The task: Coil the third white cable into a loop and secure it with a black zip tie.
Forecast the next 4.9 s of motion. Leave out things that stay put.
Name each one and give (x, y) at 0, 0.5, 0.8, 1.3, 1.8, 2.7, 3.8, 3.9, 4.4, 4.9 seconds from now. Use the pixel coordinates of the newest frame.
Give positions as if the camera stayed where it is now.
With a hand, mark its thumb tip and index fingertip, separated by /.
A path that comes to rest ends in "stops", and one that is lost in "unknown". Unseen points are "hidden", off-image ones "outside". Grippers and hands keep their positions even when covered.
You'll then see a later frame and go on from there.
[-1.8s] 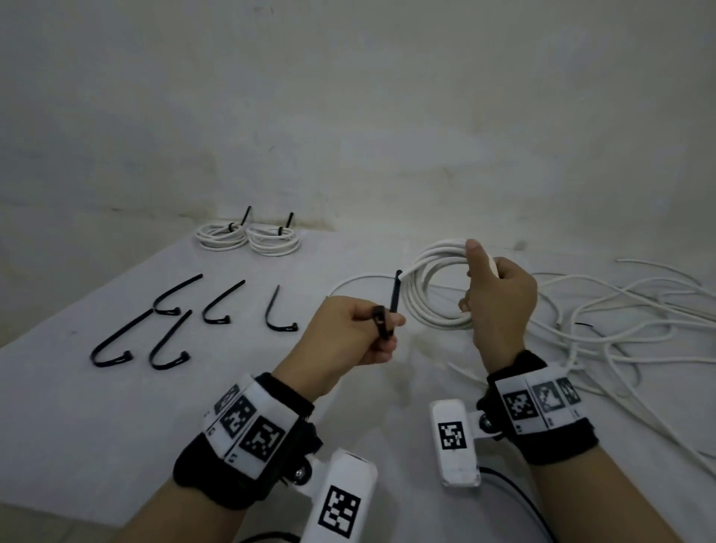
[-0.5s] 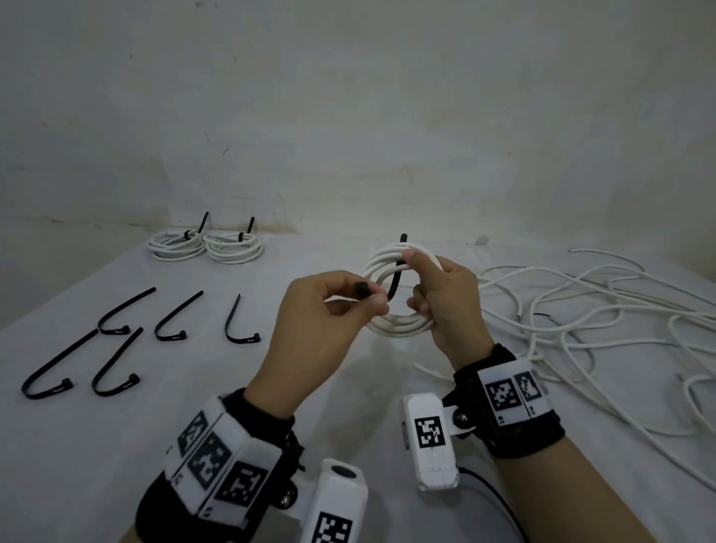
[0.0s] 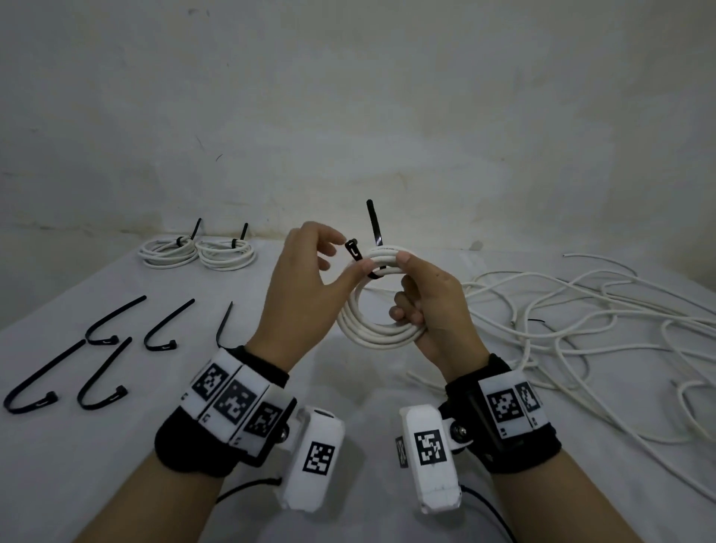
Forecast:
white cable (third coil): (378, 300) (374, 293) (355, 305) (354, 311) (356, 324) (360, 340) (366, 347) (361, 335) (363, 327) (364, 317)
black zip tie: (375, 249) (375, 241) (352, 254) (356, 260) (351, 279) (365, 296) (375, 284) (356, 272) (352, 261) (349, 257)
left hand: (371, 256)/(345, 239) (367, 251)/(381, 274) (358, 260)/(368, 288) (354, 267)/(351, 273) (363, 275)/(356, 284) (387, 296)/(367, 308) (373, 291)/(374, 292) (357, 276)/(359, 279) (358, 265)/(367, 266) (351, 259)/(360, 265)
right hand: (397, 255)/(387, 264) (396, 259)/(385, 264) (378, 269)/(365, 274) (378, 268)/(367, 265) (383, 276)/(384, 267) (382, 286)/(378, 283) (383, 267)/(395, 264) (370, 283)/(385, 271) (381, 277)/(395, 286) (382, 264)/(372, 291)

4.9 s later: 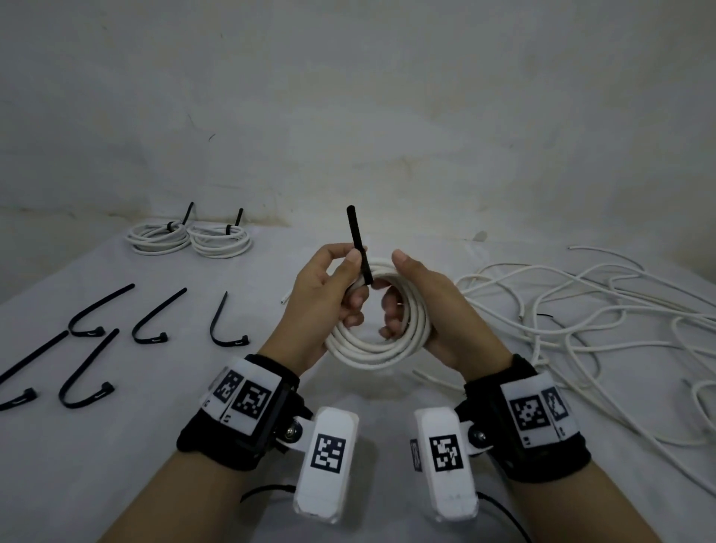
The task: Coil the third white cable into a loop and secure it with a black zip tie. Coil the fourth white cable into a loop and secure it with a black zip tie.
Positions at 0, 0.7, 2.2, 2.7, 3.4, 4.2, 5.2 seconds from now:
white cable (third coil): (377, 317) (364, 296) (291, 236) (276, 234) stops
black zip tie: (360, 249) (384, 233) (288, 223) stops
white cable (fourth coil): (297, 290) (297, 290) (297, 290) (417, 270) (421, 180) (293, 212) hidden
left hand: (356, 249)/(366, 256) (337, 252)/(372, 282) (295, 259)/(269, 241) (341, 281)/(327, 275) (352, 233)/(352, 255) (288, 224)/(286, 238) (359, 252)/(356, 275)
right hand: (390, 255)/(379, 285) (413, 245)/(398, 280) (372, 326)/(366, 311) (372, 325)/(365, 312) (474, 248)/(471, 265) (437, 296)/(412, 299) (378, 242)/(388, 270)

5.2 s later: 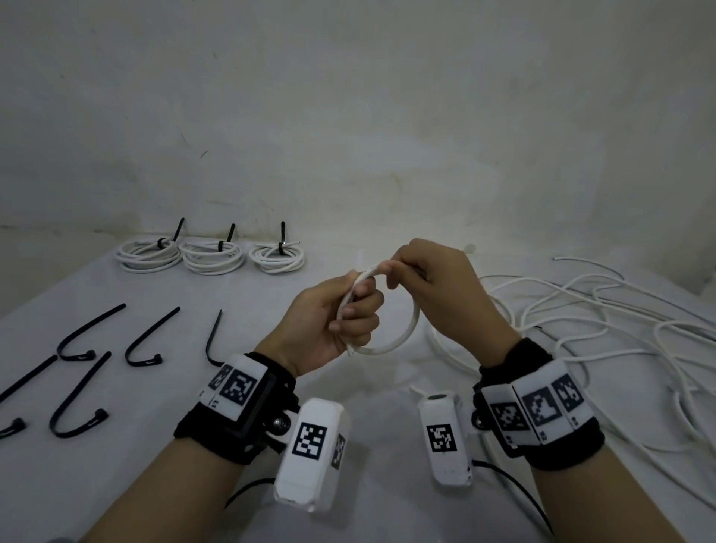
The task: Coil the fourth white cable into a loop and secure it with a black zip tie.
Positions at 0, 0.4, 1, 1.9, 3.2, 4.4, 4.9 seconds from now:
white cable (fourth coil): (389, 330) (389, 331) (325, 202) (361, 317) (390, 312) (310, 263) (340, 294)
left hand: (361, 271)/(360, 294) (362, 279)/(357, 294) (269, 223)/(264, 236) (343, 257)/(365, 277) (364, 287)/(358, 300) (266, 239)/(271, 259) (310, 246)/(318, 270)
right hand: (379, 260)/(389, 287) (380, 260)/(389, 287) (459, 272)/(445, 263) (342, 294)/(348, 293) (400, 214)/(404, 230) (474, 303)/(439, 298) (374, 318)/(357, 332)

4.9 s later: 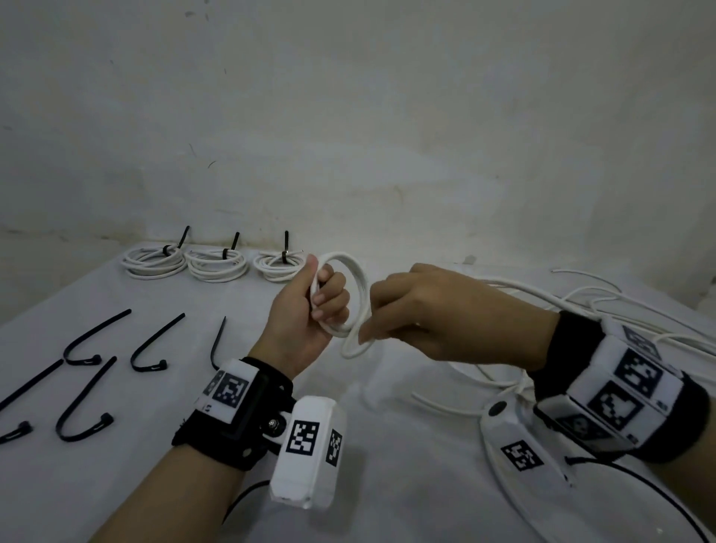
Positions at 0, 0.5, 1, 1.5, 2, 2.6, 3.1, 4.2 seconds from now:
white cable (fourth coil): (346, 302) (377, 319) (373, 316) (370, 315) (367, 306) (371, 254) (421, 266) (451, 303)
left hand: (314, 256)/(322, 280) (356, 272)/(370, 297) (336, 251)/(348, 296) (363, 273)/(361, 295) (347, 248)/(327, 286) (427, 361)/(435, 358) (410, 301)/(415, 302) (439, 257)/(441, 283)
right hand: (377, 327)/(359, 340) (364, 285)/(370, 274) (362, 280)/(353, 266) (386, 278)/(365, 281) (381, 249)/(386, 289) (404, 188)/(430, 235) (479, 214)/(471, 270) (496, 262)/(493, 306)

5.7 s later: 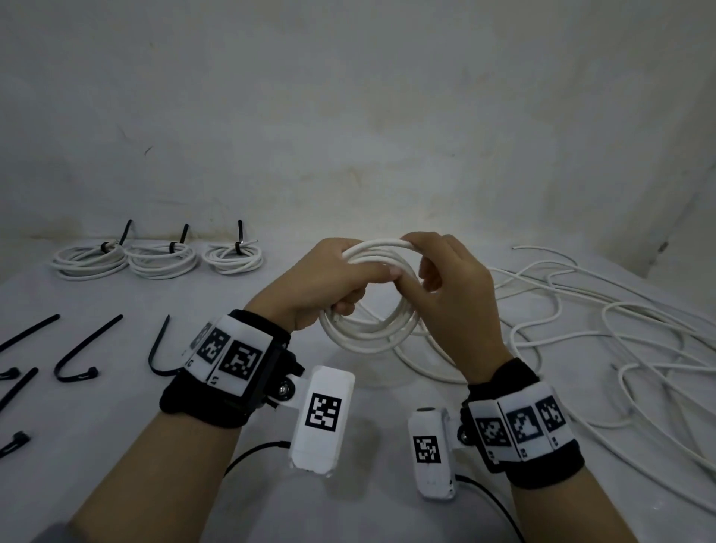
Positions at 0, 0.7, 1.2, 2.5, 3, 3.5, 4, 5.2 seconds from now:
white cable (fourth coil): (373, 297) (369, 271) (382, 280) (424, 272) (415, 277) (397, 287) (382, 296) (376, 299)
left hand: (396, 273)/(387, 274) (366, 209)/(346, 243) (366, 212)/(341, 252) (366, 309)/(341, 372) (356, 255)/(361, 274) (380, 233)/(385, 265) (385, 246)/(368, 278) (394, 249)/(395, 245)
right hand: (394, 261)/(403, 242) (400, 248)/(406, 212) (428, 237)/(398, 250) (473, 230)/(475, 277) (470, 239)/(466, 285) (436, 246)/(439, 293) (424, 241)/(416, 289) (397, 263)/(390, 243)

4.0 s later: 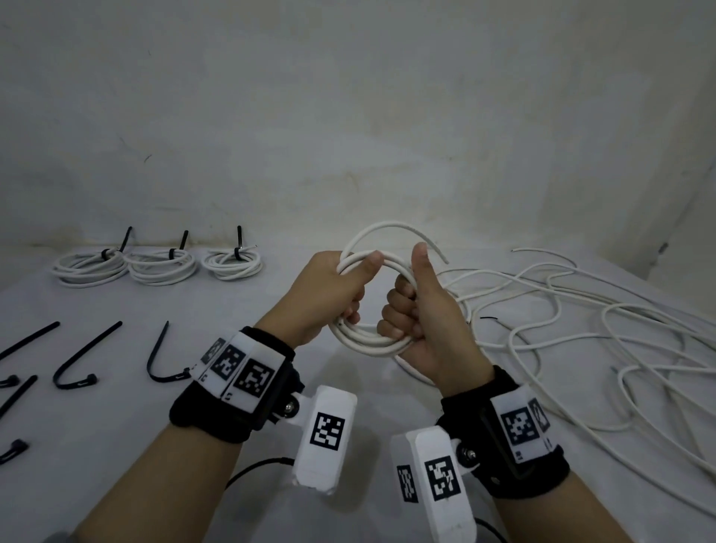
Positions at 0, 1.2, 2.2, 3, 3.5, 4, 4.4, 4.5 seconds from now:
white cable (fourth coil): (377, 300) (371, 303) (350, 279) (361, 284) (355, 266) (362, 282) (370, 284) (370, 289)
left hand: (380, 250)/(363, 282) (388, 253)/(390, 249) (351, 215)/(351, 244) (356, 216)/(365, 246) (339, 200)/(353, 215) (367, 229)/(371, 232) (365, 228)/(369, 247) (360, 234)/(369, 251)
right hand: (418, 244)/(412, 293) (392, 267)/(385, 247) (426, 253)/(399, 250) (397, 275)/(383, 262) (373, 229)/(370, 224) (396, 238)/(374, 244) (422, 225)/(382, 265) (421, 228)/(397, 276)

